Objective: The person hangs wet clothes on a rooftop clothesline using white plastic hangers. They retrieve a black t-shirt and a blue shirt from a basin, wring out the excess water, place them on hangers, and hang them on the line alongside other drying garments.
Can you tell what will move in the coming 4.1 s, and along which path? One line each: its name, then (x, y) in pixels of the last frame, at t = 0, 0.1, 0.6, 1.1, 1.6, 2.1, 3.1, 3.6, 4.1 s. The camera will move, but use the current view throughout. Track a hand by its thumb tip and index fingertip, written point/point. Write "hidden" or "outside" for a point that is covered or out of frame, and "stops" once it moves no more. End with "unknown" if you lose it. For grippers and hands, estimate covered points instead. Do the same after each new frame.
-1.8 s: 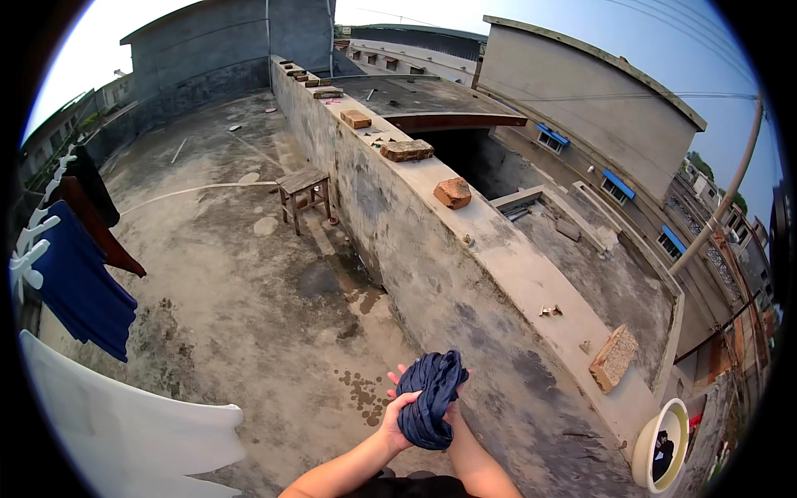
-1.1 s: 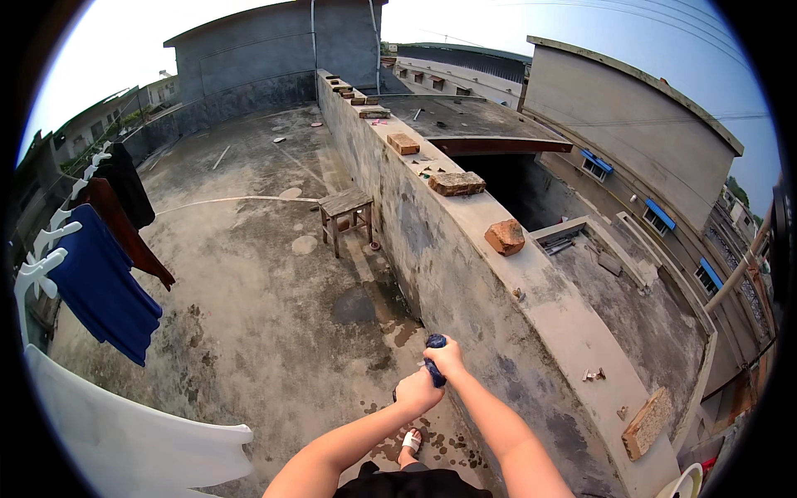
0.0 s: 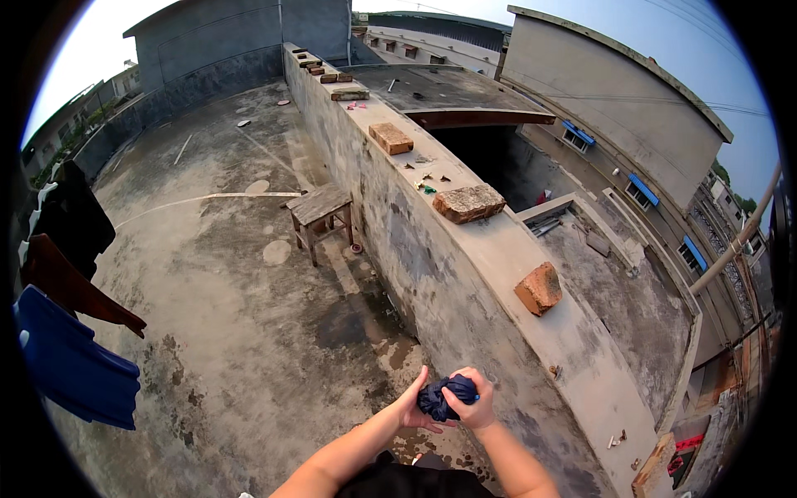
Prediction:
navy blue short-sleeved shirt: (446, 396) (435, 396) (429, 360) (416, 340) (426, 350) (425, 355) (414, 345) (400, 351) (395, 349)
left hand: (426, 367)/(455, 394) (416, 363)/(447, 381) (430, 390)/(446, 377) (435, 390)/(435, 383) (413, 394)/(422, 392) (410, 352)/(410, 346) (408, 389)/(430, 381) (411, 388)/(413, 380) (417, 380)/(426, 374)
right hand: (444, 389)/(457, 380) (428, 396)/(442, 385) (428, 336)/(425, 349) (391, 320)/(403, 328) (428, 315)/(427, 332) (454, 329)/(451, 337) (407, 327)/(398, 322) (385, 327)/(381, 333) (381, 315)/(380, 317)

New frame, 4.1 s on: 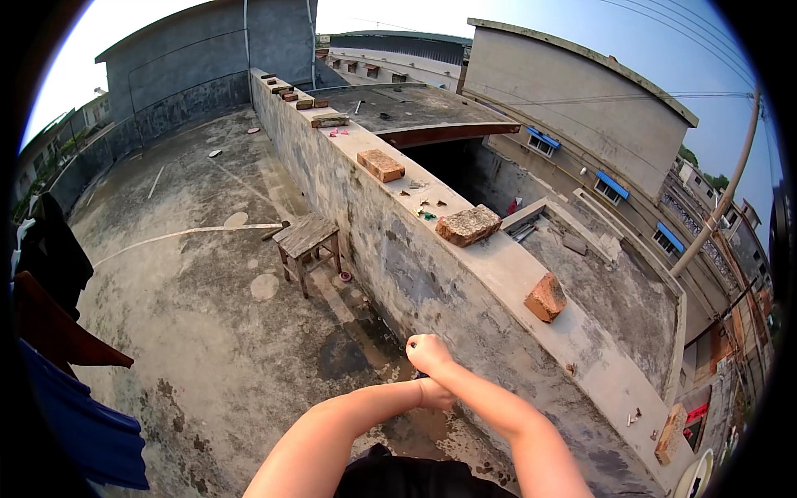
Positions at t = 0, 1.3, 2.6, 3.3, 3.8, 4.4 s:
navy blue short-sleeved shirt: (423, 375) (353, 362) (166, 311) (166, 391) (141, 393) (154, 361)
left hand: (447, 400)/(454, 393) (334, 371)/(327, 354) (93, 383)/(111, 391) (182, 449)/(192, 457) (208, 408)/(200, 420) (168, 433)/(169, 433)
right hand: (409, 345)/(407, 347) (369, 340)/(365, 338) (190, 227)/(190, 227) (120, 308)/(121, 313) (92, 326)/(91, 331) (116, 264)/(116, 264)

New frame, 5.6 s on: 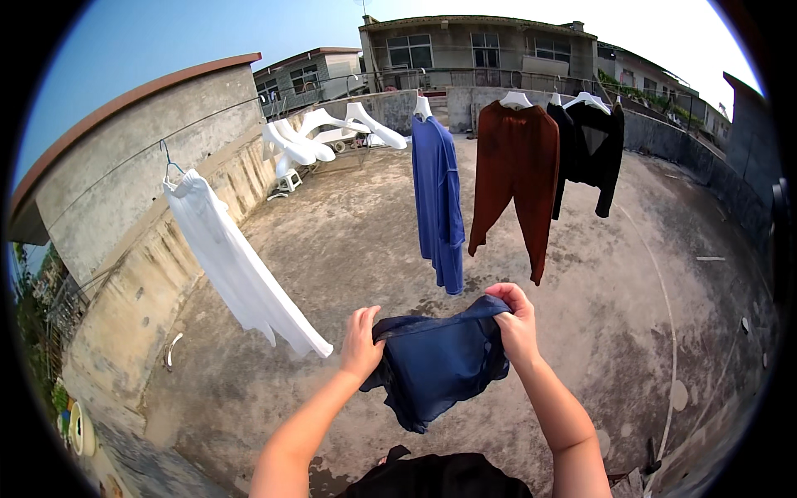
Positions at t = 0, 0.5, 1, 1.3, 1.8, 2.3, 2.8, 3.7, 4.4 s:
navy blue short-sleeved shirt: (438, 361) (454, 362) (445, 355) (432, 381) (397, 358) (312, 340) (296, 334) (313, 323) (315, 324)
white plastic hanger: (318, 120) (318, 120) (318, 120) (318, 120) (318, 120) (318, 120) (318, 120) (323, 114) (326, 249)
left hand: (384, 337)/(379, 314) (375, 337)/(372, 330) (384, 301)/(383, 295) (385, 340)/(386, 336) (330, 325)/(330, 317) (296, 314)/(300, 301) (271, 312)/(270, 299) (276, 316)/(271, 300) (299, 301)/(301, 288)
right hand: (488, 304)/(488, 291) (516, 329)/(515, 319) (542, 319)/(540, 308) (507, 343)/(503, 338) (456, 326)/(456, 323) (397, 239)/(391, 225) (328, 157)/(329, 158) (319, 123)/(316, 135) (347, 295)/(345, 297)

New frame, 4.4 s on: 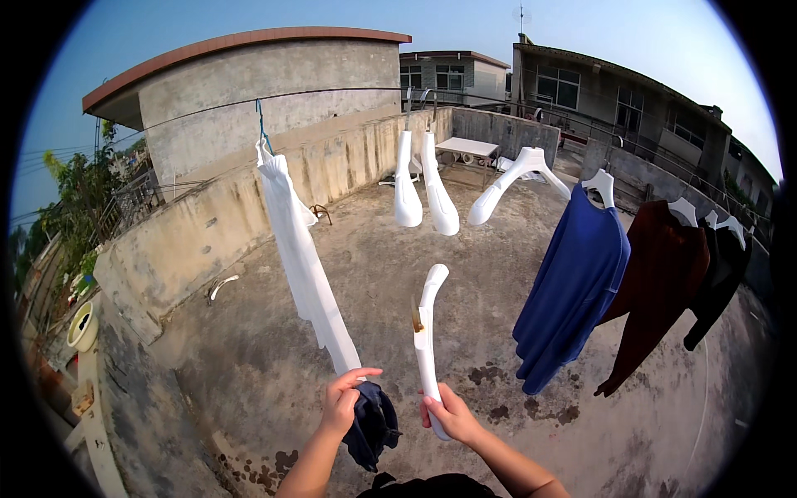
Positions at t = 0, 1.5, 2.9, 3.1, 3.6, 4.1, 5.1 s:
navy blue short-sleeved shirt: (371, 423) (354, 426) (396, 436) (396, 434) (372, 428) (400, 412) (397, 420)
white plastic hanger: (425, 339) (452, 395) (439, 407) (442, 385) (402, 383) (371, 368) (392, 386)
left hand: (364, 387)/(373, 372) (343, 405)/(338, 391) (426, 417)/(432, 393) (418, 404)/(413, 374) (377, 408)/(370, 378) (358, 396)/(346, 372) (354, 397)/(339, 366)
right hand: (424, 399)/(420, 393) (473, 415)/(481, 398) (450, 425)/(457, 408) (461, 415)/(474, 406) (438, 405)/(435, 404) (453, 420)/(447, 408) (442, 397)/(446, 377)

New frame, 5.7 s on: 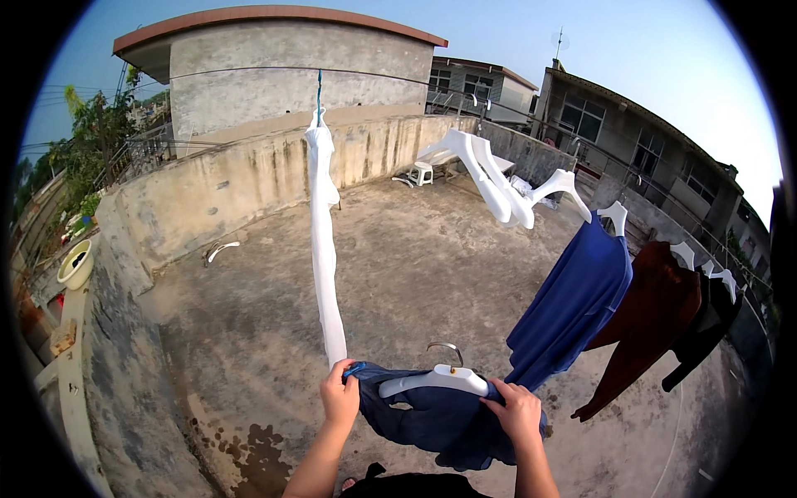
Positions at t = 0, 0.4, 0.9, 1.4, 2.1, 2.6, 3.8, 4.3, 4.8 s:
navy blue short-sleeved shirt: (436, 421) (440, 385) (442, 400) (412, 413) (420, 416) (493, 453) (659, 457) (689, 429) (711, 396)
white plastic hanger: (448, 380) (488, 347) (465, 370) (427, 367) (449, 395) (531, 439) (709, 423) (721, 400) (735, 369)
left hand: (353, 371)/(352, 362) (408, 414)/(409, 398) (418, 378)/(416, 342) (393, 376)/(387, 360) (409, 396)/(407, 377) (470, 442)/(481, 416) (687, 420)/(691, 413) (706, 400)/(708, 394) (724, 376)/(724, 371)
right hand: (485, 399)/(495, 381) (507, 376)/(524, 361) (487, 390)/(504, 372) (467, 399)/(481, 369) (499, 421)/(509, 400) (559, 471)/(572, 456) (686, 459)/(687, 460) (697, 447)/(703, 440) (721, 425)/(723, 420)

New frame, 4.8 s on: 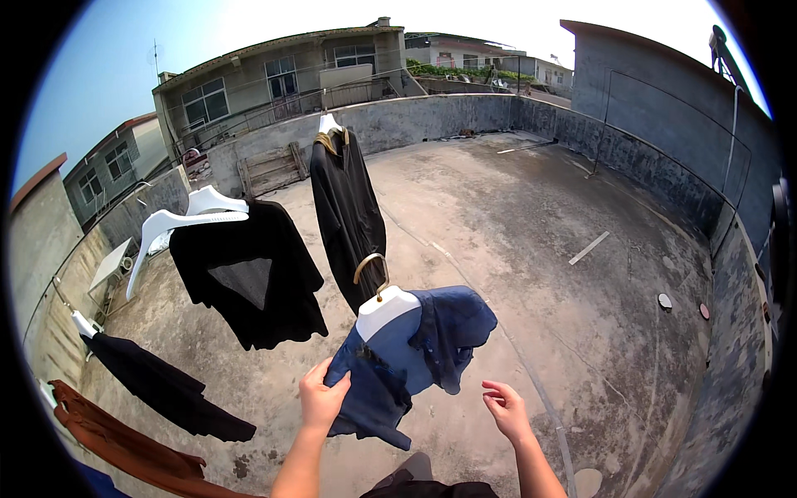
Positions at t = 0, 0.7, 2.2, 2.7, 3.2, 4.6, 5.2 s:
navy blue short-sleeved shirt: (405, 359) (413, 236) (376, 148) (380, 158) (376, 157) (389, 149) (389, 145)
white plastic hanger: (386, 310) (407, 176) (380, 103) (394, 96) stops
left hand: (348, 374)/(338, 362) (389, 216)/(380, 208) (381, 130)/(372, 126) (392, 129)/(389, 116) (396, 167)/(394, 167) (404, 153)/(402, 154) (403, 151)/(402, 150)
right hand: (485, 398)/(484, 384) (500, 261)/(499, 253) (412, 150)/(406, 146) (396, 161)/(390, 157) (384, 160)/(382, 154) (402, 155)/(399, 154) (400, 151)/(395, 150)

